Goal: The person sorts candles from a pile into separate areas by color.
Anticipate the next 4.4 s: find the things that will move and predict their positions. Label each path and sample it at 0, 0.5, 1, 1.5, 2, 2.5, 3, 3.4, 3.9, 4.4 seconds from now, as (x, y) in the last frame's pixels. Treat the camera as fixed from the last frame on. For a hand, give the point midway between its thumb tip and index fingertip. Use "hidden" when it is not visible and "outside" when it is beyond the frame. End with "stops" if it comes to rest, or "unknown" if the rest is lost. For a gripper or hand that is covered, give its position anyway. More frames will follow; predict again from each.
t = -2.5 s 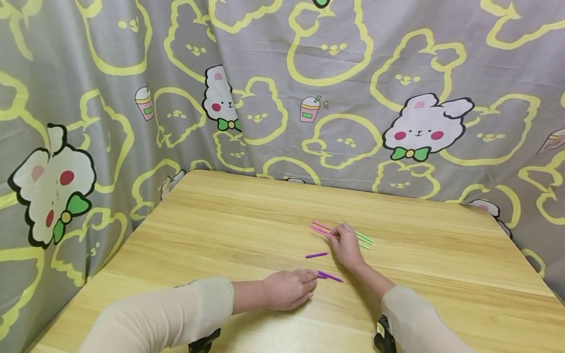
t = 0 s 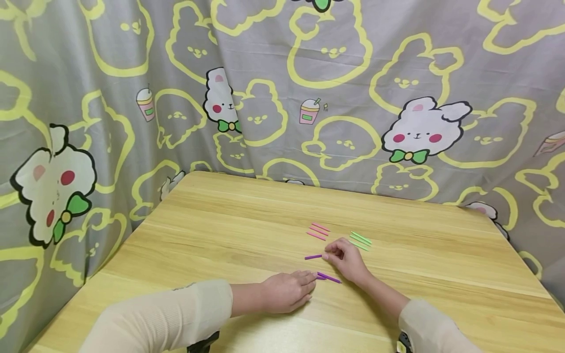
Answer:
purple candle: (315, 257) (315, 257) (316, 255) (316, 253) (325, 253) (334, 253) (340, 256) stops
right hand: (325, 256) (325, 258) (325, 259) (327, 257) (335, 257) (345, 258) (352, 261) stops

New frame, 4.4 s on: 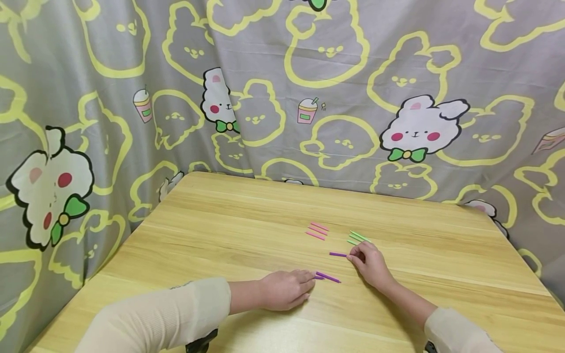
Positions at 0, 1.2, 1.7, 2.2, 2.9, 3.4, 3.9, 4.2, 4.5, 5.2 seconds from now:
purple candle: (328, 277) (328, 277) (328, 277) (328, 277) (328, 277) (328, 277) (329, 276) (329, 277) (328, 276) (336, 268)
right hand: (352, 259) (347, 272) (342, 282) (339, 285) (340, 285) (340, 283) (340, 283) (340, 283) (341, 282) (347, 272)

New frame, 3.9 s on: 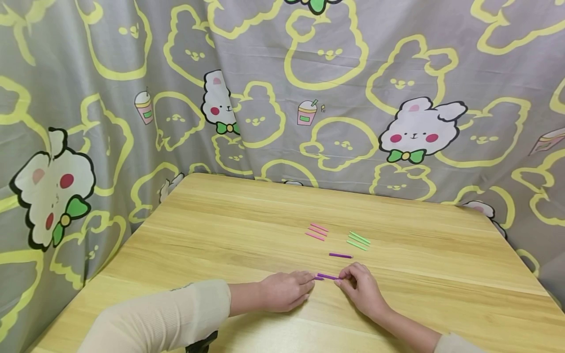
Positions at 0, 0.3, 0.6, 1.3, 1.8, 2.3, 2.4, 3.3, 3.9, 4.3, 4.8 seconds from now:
purple candle: (328, 277) (328, 277) (328, 277) (335, 268) (338, 261) stops
right hand: (340, 283) (339, 283) (340, 282) (346, 273) (349, 264) (349, 265) (349, 264) (352, 253) (351, 263) stops

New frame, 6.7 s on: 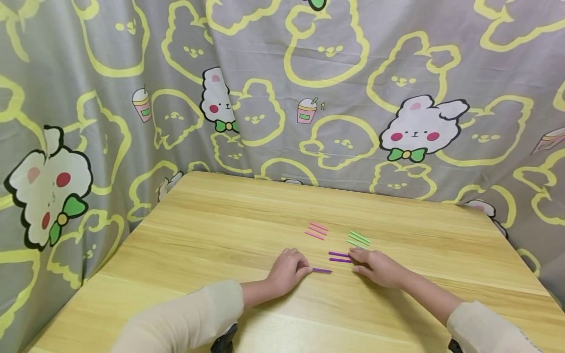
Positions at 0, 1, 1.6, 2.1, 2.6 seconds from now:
purple candle: (320, 271) (334, 268) (342, 268) (342, 268) hidden
left hand: (310, 272) (325, 269) (333, 269) (332, 269) unknown

